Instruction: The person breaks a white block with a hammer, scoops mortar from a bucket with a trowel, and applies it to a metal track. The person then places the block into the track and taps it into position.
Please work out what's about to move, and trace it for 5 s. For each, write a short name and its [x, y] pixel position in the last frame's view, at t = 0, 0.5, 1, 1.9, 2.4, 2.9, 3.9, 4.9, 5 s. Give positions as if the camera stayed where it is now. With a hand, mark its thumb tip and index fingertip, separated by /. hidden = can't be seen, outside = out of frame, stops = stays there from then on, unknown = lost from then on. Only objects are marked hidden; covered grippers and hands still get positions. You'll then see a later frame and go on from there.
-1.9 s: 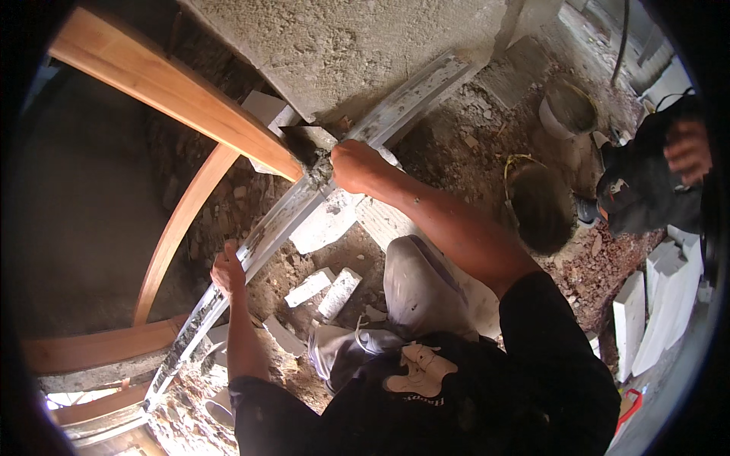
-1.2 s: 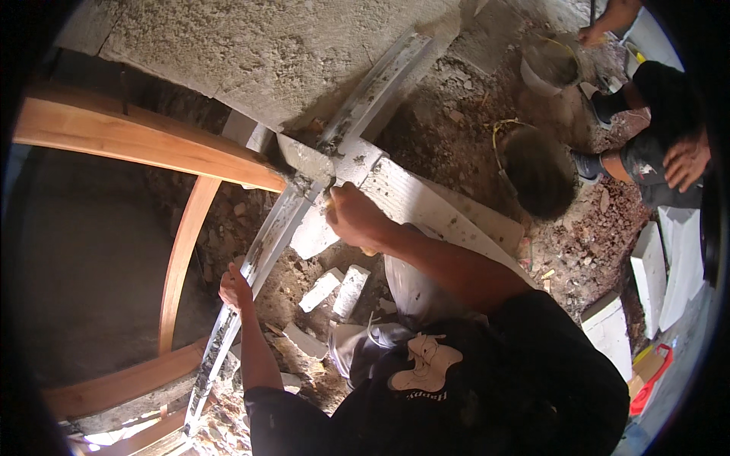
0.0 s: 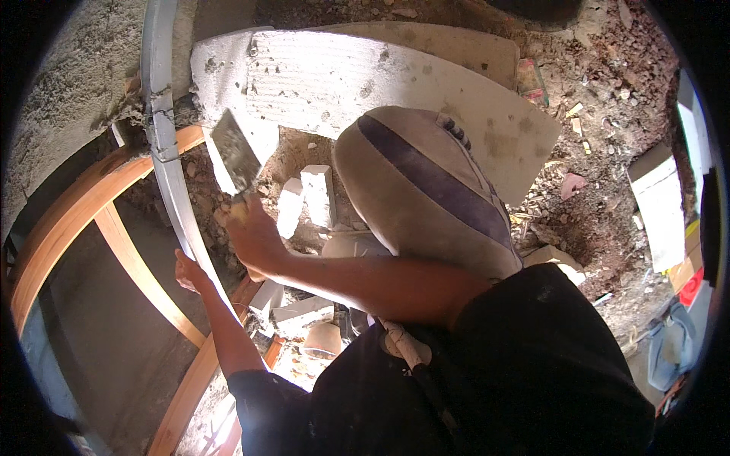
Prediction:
trowel with wooden handle: [238, 169] [219, 161] [217, 154] [192, 156] [205, 144] [209, 131] [130, 124] [221, 16] outside
left hand: [177, 249]/[192, 261] [174, 252]/[190, 258] [173, 255]/[188, 260] [175, 255]/[189, 254] [175, 255]/[190, 260] [176, 254]/[189, 264] [180, 242]/[193, 243] [184, 259]/[187, 259] [233, 258]/[235, 256]
right hand: [232, 220]/[247, 202] [210, 202]/[224, 175] [213, 199]/[227, 172] [190, 205]/[200, 174] [216, 187]/[206, 172] [212, 186]/[218, 160] [177, 177]/[169, 135] [313, 68]/[299, 23] [431, 34]/[424, 6]

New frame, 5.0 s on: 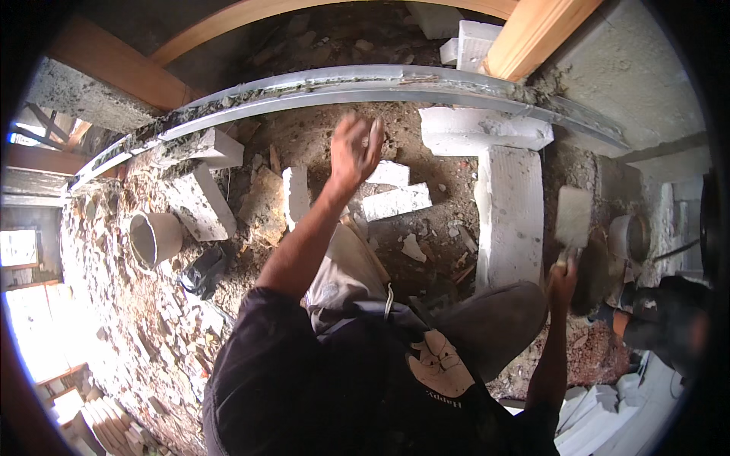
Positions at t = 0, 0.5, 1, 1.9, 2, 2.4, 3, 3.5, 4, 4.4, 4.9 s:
trowel with wooden handle: [571, 228] [561, 246] [549, 263] [573, 272] [575, 273] [583, 277] [578, 216] [601, 213] [620, 210] [594, 195] [614, 226]
small white block: [386, 173] [378, 174] [360, 184] [469, 220] [474, 218] [535, 200] [582, 193] [512, 197] [246, 240] [127, 258] [127, 236]
left hand: [376, 127]/[372, 128] [367, 180]/[371, 161] [360, 203]/[352, 187] [450, 225]/[442, 204] [459, 220]/[447, 201] [509, 177]/[517, 198] [561, 167]/[572, 188] [489, 178]/[502, 190] [246, 245]/[261, 236] [126, 262]/[135, 249] [120, 243]/[130, 232]
right hand: [558, 263]/[566, 255] [532, 293]/[535, 290] [534, 303]/[537, 298] [572, 287]/[574, 285] [565, 287]/[567, 286] [575, 298]/[571, 300] [575, 261]/[583, 250] [583, 307]/[592, 305] [598, 221]/[597, 223] [574, 210]/[575, 213] [591, 249]/[600, 250]

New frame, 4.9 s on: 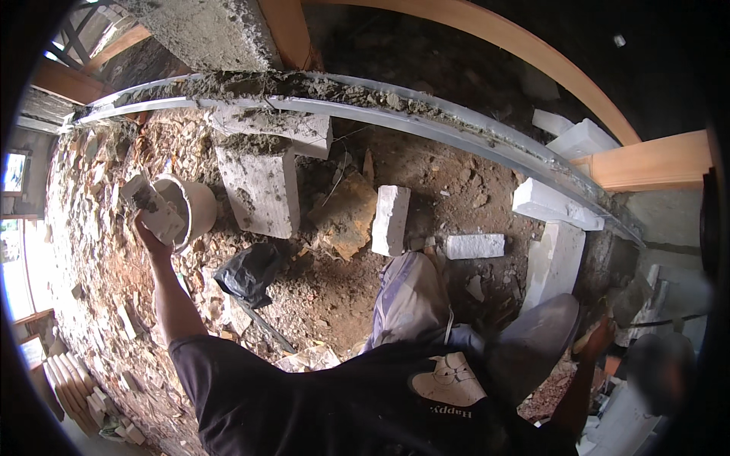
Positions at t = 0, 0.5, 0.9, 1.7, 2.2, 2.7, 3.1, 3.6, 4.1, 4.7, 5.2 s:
trowel with wooden handle: [622, 306] [612, 312] [608, 301] [604, 301] [601, 279] [477, 203] [477, 203] [478, 202] [499, 245] [506, 199] [455, 205]
small white block: [153, 209] [76, 215] [31, 321] [460, 208] [440, 211] [370, 233] [377, 233] [379, 227] [427, 206] [391, 210] [380, 236]
white mortar bucket: [182, 212] [159, 218] [311, 269] [480, 214] [469, 210] [462, 211] stops
left hand: [138, 214]/[153, 200] [80, 210]/[75, 202] unknown
right hand: [603, 318]/[606, 319] [584, 322]/[592, 314] [585, 308]/[583, 309] [581, 319]/[585, 317] [583, 303]/[587, 298] [500, 217]/[495, 217] [448, 223]/[449, 217] [502, 229]/[493, 215] [524, 264]/[529, 250] [522, 234]/[520, 221] [443, 215]/[442, 211]

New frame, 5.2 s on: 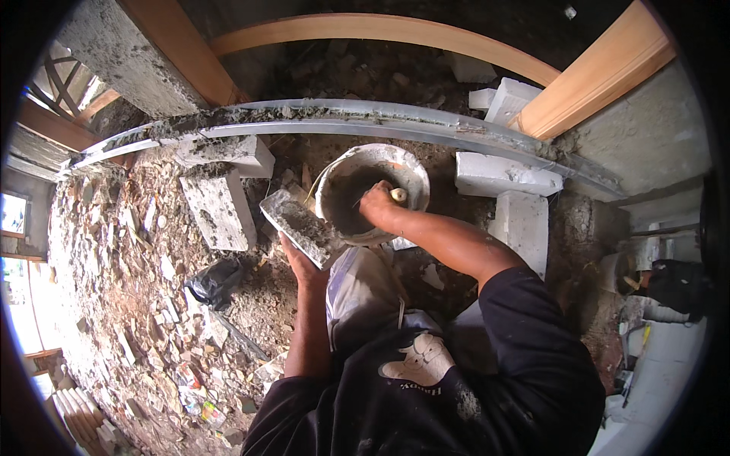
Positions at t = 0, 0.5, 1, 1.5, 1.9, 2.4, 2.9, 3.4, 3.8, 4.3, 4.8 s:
trowel with wooden handle: [388, 196] [387, 199] [397, 209] [441, 207] [451, 186] [435, 144] [414, 105] [383, 155] [385, 177] [378, 204] [374, 169]
small white block: [302, 228] [304, 227] [345, 210] [320, 192] [318, 200] [347, 200] [365, 210] [297, 200] [267, 222] [264, 235] [326, 222]
left hand: [283, 231]/[302, 215] [285, 224]/[309, 212] [326, 199]/[351, 191] [295, 195]/[317, 175] [315, 212]/[304, 191] [343, 230]/[345, 199] [316, 207]/[326, 185] [295, 207]/[278, 179] [244, 226]/[239, 223] [232, 236]/[242, 225] [295, 209]/[312, 196]
right hand: [376, 207]/[377, 205] [417, 202]/[411, 198] [434, 233]/[432, 214] [469, 239]/[470, 222] [455, 233]/[459, 224] [408, 185]/[419, 166] [399, 170]/[405, 146] [418, 190]/[421, 173] [385, 189]/[385, 190] [396, 206]/[398, 200] [412, 200]/[406, 181]

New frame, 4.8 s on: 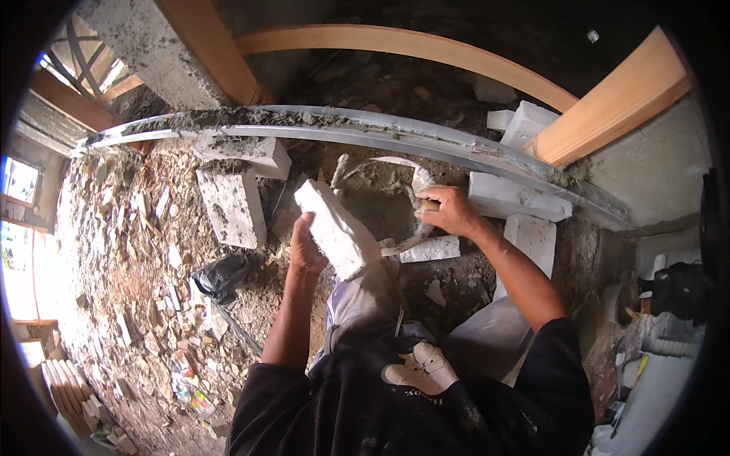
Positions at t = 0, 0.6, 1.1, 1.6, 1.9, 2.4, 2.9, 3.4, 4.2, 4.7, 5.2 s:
trowel with wooden handle: [388, 182] [425, 221] [425, 180] [390, 195] [392, 215] [401, 198] [403, 182] [474, 163] [589, 256] stops
small white block: [336, 229] [330, 205] [332, 189] [343, 195] [334, 193] [299, 205] [361, 218] [376, 210] [632, 154] [619, 148] [612, 143]
left hand: [307, 214]/[325, 203] [296, 194]/[311, 178] [309, 185]/[313, 170] [352, 209]/[318, 182] [332, 202]/[311, 183] [268, 213]/[278, 191] [322, 208]/[344, 183] [339, 203]/[348, 178] [632, 164]/[640, 122] [619, 143]/[638, 115] [613, 136]/[628, 103]
right hand: [423, 216]/[419, 196] [461, 241]/[465, 231] [452, 211]/[453, 200] [393, 208]/[393, 208] [404, 225]/[407, 220] [438, 221]/[431, 212] [432, 209]/[436, 192] [484, 207]/[494, 196] [565, 269]/[566, 272] stops

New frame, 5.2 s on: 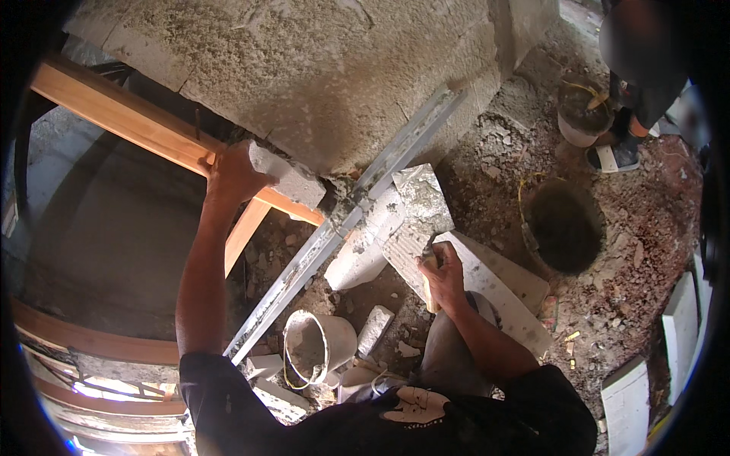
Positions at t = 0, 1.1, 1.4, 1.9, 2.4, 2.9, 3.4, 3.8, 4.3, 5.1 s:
trowel with wooden handle: [425, 213] [402, 250] [376, 284] [368, 265] [386, 292] [361, 310] [383, 253] [400, 259] [378, 310] [366, 277]
small white block: [285, 174] [354, 325] [359, 333] [365, 336] stops
left hand: [270, 182]/[247, 144] [369, 336]/[337, 319] [371, 342]/[345, 327] [378, 346]/[353, 330] [378, 349]/[353, 333] [376, 348]/[353, 332] [377, 350]/[352, 334] [383, 352]/[356, 337] [387, 357]/[365, 343] [383, 356]/[361, 342]
right hand: [418, 260]/[429, 254] [424, 301]/[422, 280] [399, 321]/[396, 303] [394, 316]/[394, 304] [398, 320]/[397, 310] [397, 325]/[398, 311] [393, 316]/[396, 305] [396, 317]/[400, 307] [403, 326]/[404, 313] [391, 322]/[397, 309]

